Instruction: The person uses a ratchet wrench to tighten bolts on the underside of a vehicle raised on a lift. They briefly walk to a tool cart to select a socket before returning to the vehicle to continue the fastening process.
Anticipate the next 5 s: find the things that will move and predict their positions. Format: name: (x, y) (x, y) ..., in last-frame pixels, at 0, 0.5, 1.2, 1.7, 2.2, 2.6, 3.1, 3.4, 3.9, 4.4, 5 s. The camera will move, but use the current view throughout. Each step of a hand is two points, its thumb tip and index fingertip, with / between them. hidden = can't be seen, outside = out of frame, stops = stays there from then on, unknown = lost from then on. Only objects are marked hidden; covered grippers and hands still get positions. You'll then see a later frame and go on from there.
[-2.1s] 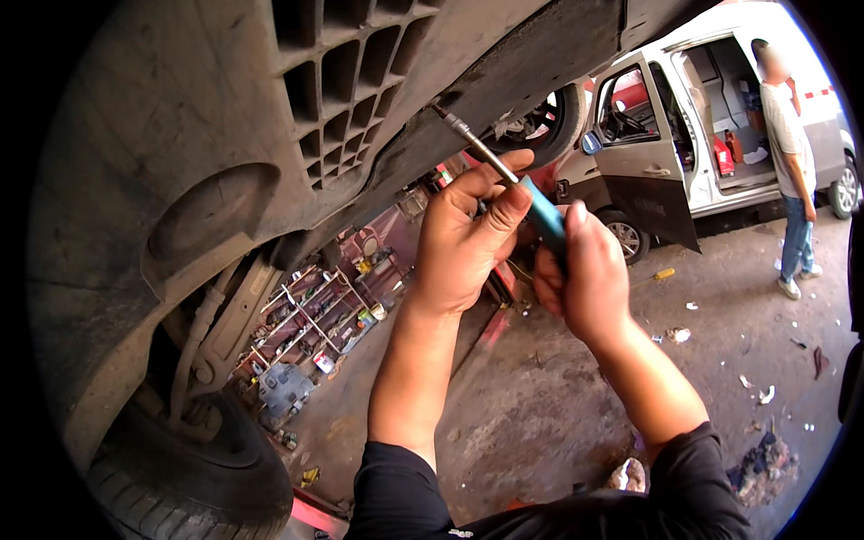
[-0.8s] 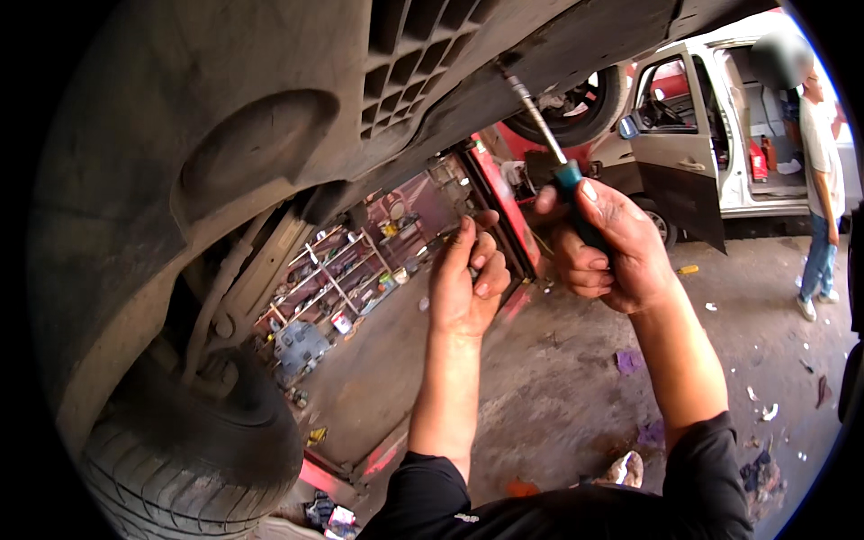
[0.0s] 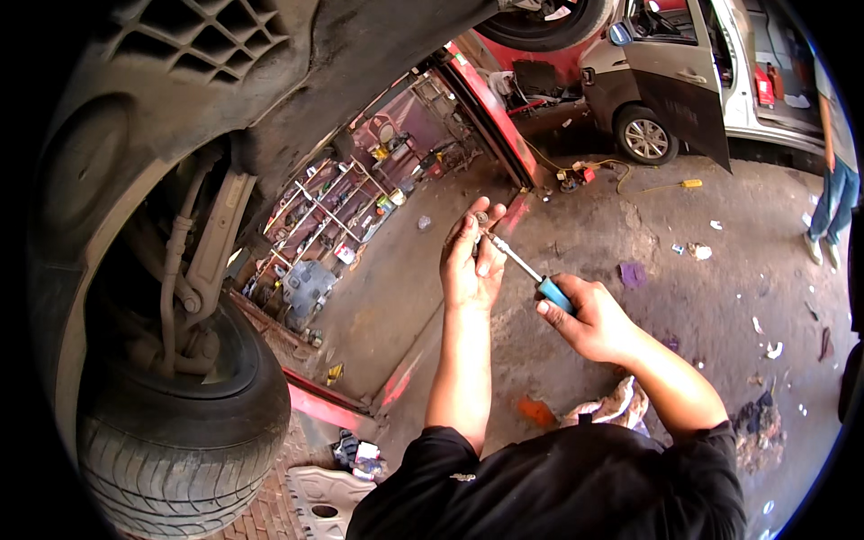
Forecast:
teal-handled socket driver: (536, 277) (539, 276) (446, 203) (375, 163) (368, 157) (362, 157) (371, 146) (357, 160) (350, 149) (360, 172) (363, 142)
bolt with washer: (481, 220) (486, 225) (371, 146) (308, 106) (306, 95) (304, 96) (312, 88) (304, 93) (292, 100) (298, 95) (304, 89)
left hand: (464, 219)/(482, 200) (474, 231)/(484, 205) (376, 160)/(356, 124) (317, 138)/(347, 117) (315, 125)/(348, 109) (313, 108)/(337, 118) (330, 108)/(359, 118) (321, 130)/(346, 134) (340, 147)/(361, 144) (353, 146)/(360, 151) (357, 140)/(379, 141)
right hand: (542, 307)/(553, 303) (544, 304)/(558, 303) (447, 234)/(459, 226) (376, 196)/(392, 194) (367, 190)/(381, 189) (371, 194)/(399, 164) (388, 193)/(416, 161) (398, 172)/(384, 203) (386, 165)/(374, 187) (352, 202)/(388, 188) (372, 188)/(394, 177)

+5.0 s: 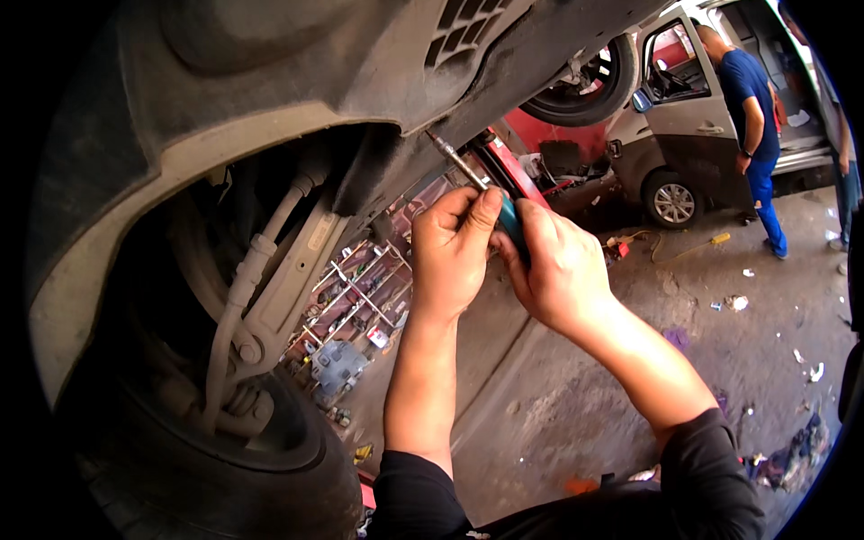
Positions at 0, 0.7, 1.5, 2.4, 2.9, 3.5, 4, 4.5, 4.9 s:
teal-handled socket driver: (490, 193) (492, 195) (566, 337) (711, 286) (700, 275) (698, 212) (662, 88) (648, 62) (652, 59)
bolt with washer: hidden hidden hidden (685, 246) (680, 233) (677, 181) (630, 49) (624, 28) (625, 27)
handful of dark bolts: hidden hidden (538, 369) (685, 263) (676, 244) hidden hidden (630, 56) hidden
left hand: (490, 188)/(505, 194) (412, 369)/(429, 350) (537, 351)/(545, 353) (680, 246)/(696, 244) (671, 224)/(687, 224) (669, 176)/(682, 180) (629, 55)/(641, 52) (617, 28)/(630, 27) (619, 28)/(633, 28)
right hand: (501, 240)/(514, 234) (507, 208)/(488, 226) (575, 343)/(560, 357) (717, 297)/(715, 297) (703, 284)/(704, 283) (703, 221)/(702, 222) (670, 97)/(667, 100) (650, 70)/(649, 71) (655, 70)/(660, 69)

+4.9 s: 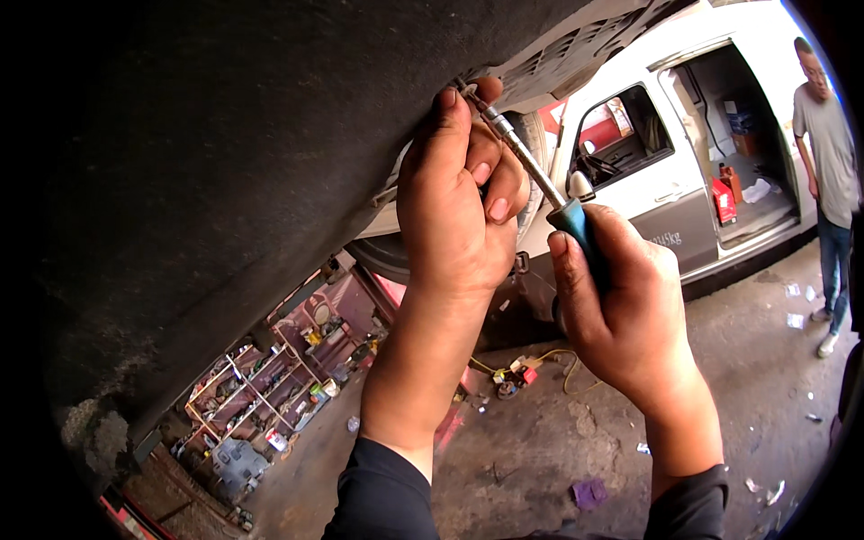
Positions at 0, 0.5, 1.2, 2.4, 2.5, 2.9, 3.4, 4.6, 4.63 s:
teal-handled socket driver: (558, 202) (548, 213) (499, 226) (539, 203) (536, 211) (557, 202) (556, 200) (505, 211) (507, 215)
bolt with washer: (466, 89) (460, 98) (438, 104) (449, 113) (448, 111) (455, 104) (454, 102) (439, 105) (442, 109)
handful of dark bolts: hidden hidden (457, 215) (511, 222) (505, 222) (522, 212) hidden hidden hidden
left hand: (442, 97)/(497, 89) (439, 101)/(487, 98) (407, 113)/(453, 108) (579, 209)/(571, 204) (576, 212)/(557, 218) (589, 199)/(568, 205) (585, 185)/(569, 196) (496, 182)/(497, 202) (492, 183)/(492, 201)
right hand: (559, 246)/(580, 235) (558, 246)/(557, 259) (517, 264)/(513, 248) (587, 213)/(567, 271) (579, 230)/(563, 255) (603, 226)/(581, 259) (574, 264)/(579, 229) (543, 224)/(527, 254) (531, 248)/(537, 244)

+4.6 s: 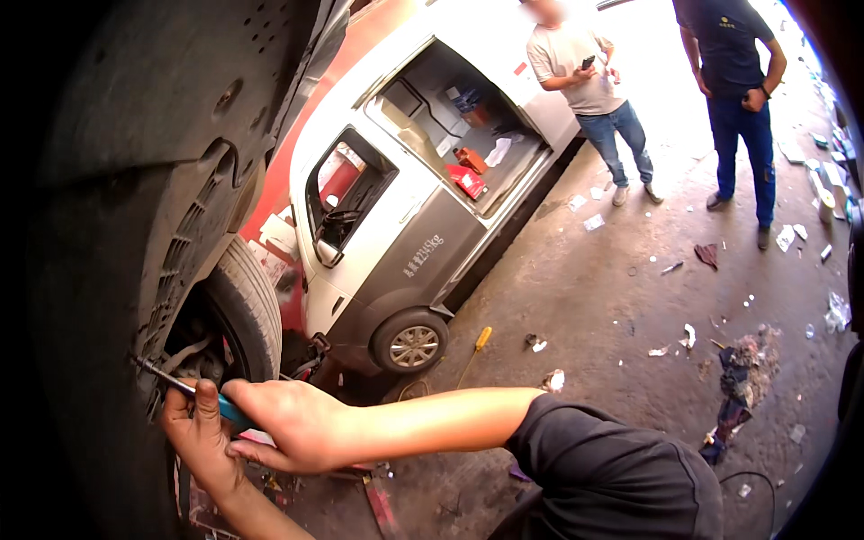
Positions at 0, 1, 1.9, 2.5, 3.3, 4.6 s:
teal-handled socket driver: (209, 400) (219, 380) (193, 381) (410, 446) (545, 446) (606, 428)
bolt with washer: (135, 359) (142, 334) (134, 347) hidden hidden hidden
handful of dark bolts: hidden hidden hidden hidden (543, 446) (573, 425)
left hand: (188, 385)/(202, 387) (209, 373)/(225, 372) (182, 444)/(210, 461) (422, 425)/(433, 430) (550, 433)/(556, 437) (578, 414)/(571, 430)
right hand: (232, 416)/(237, 406) (256, 367)/(256, 417) (200, 363)/(225, 408) (374, 442)/(383, 454) (548, 452)/(557, 454) (605, 430)/(608, 431)

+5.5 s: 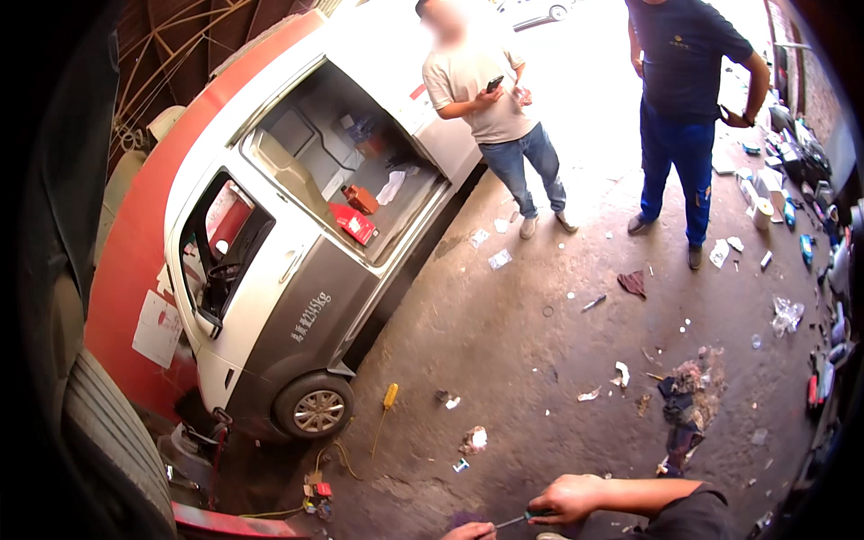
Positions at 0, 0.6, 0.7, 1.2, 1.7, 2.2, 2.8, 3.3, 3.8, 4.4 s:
teal-handled socket driver: (528, 516) (518, 529) (517, 532) (514, 514) (516, 523) (521, 525) (516, 532) (503, 532) outside outside
bolt with washer: hidden hidden hidden hidden hidden hidden (441, 539) (416, 533) outside outside
left hand: (491, 522)/outside (489, 530)/outside (479, 527)/outside (471, 527)/(481, 518) (455, 529)/(472, 527) (452, 525)/(465, 522) outside/(444, 527) (403, 537)/(424, 528) outside/(428, 530) outside/(439, 535)
right hand: (533, 523)/(543, 512) (526, 534)/(532, 521) (522, 537)/(531, 524) (515, 524)/(513, 517) (519, 533)/(517, 524) (523, 535)/(522, 526) outside/(526, 538) (519, 539)/(508, 525) outside/(496, 536) outside/(508, 537)

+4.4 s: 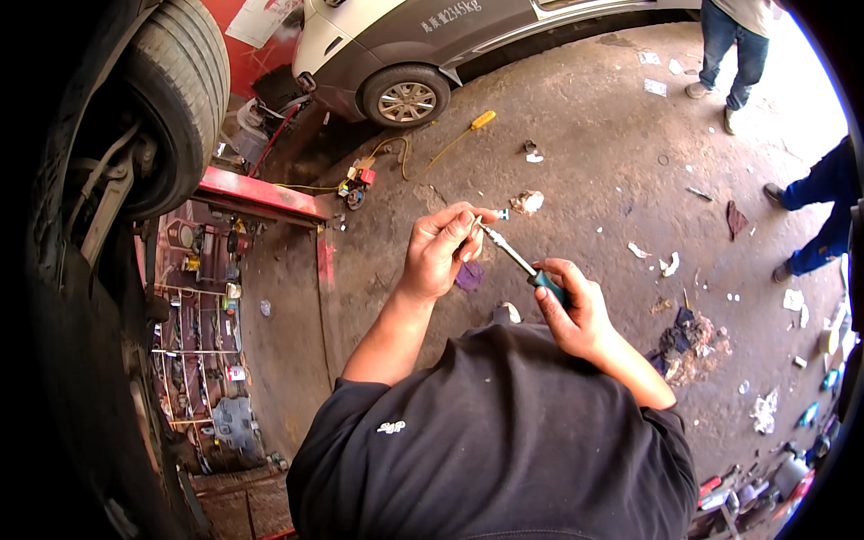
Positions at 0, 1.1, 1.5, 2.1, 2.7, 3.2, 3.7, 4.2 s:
teal-handled socket driver: (533, 274) (528, 280) (524, 281) (528, 279) (516, 275) (476, 220) (210, 157) hidden
bolt with washer: (478, 221) hidden hidden hidden hidden hidden (83, 138) hidden
left hand: (463, 216)/(490, 221) (471, 225)/(482, 237) (468, 227)/(480, 237) (474, 226)/(487, 236) (470, 220)/(484, 224) (402, 166)/(435, 159) (66, 177)/(114, 84) unknown
right hand: (539, 295)/(538, 272) (529, 297)/(533, 276) (525, 298)/(530, 280) (530, 299)/(535, 277) (523, 295)/(534, 274) (486, 246)/(487, 220) (250, 200)/(214, 131) unknown

